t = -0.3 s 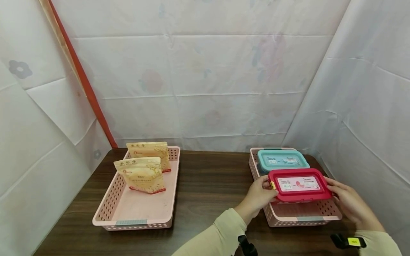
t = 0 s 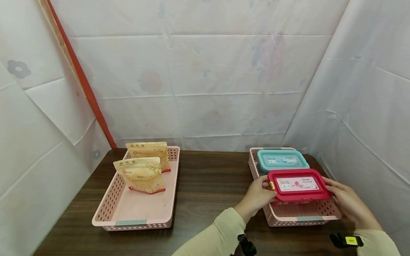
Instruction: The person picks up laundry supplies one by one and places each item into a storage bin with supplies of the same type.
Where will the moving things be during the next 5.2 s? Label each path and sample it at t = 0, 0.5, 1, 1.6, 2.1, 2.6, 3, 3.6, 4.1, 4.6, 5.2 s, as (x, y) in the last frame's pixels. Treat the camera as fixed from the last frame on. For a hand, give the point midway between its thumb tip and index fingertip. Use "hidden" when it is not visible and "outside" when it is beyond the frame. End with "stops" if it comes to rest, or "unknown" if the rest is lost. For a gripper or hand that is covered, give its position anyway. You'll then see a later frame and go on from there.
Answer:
left hand: (271, 185) (271, 188) (267, 186) (266, 185) (265, 184) (266, 184) (266, 183) (265, 180) (259, 175) (246, 169) (226, 160)
right hand: (321, 180) (318, 180) (318, 181) (318, 180) (317, 180) (317, 180) (316, 179) (316, 177) (310, 173) (290, 166) (268, 162)

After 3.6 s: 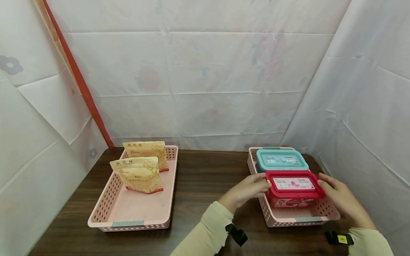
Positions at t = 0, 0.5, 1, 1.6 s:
left hand: (264, 180) (258, 176) (245, 170) (225, 160)
right hand: (315, 177) (309, 173) (290, 166) (268, 162)

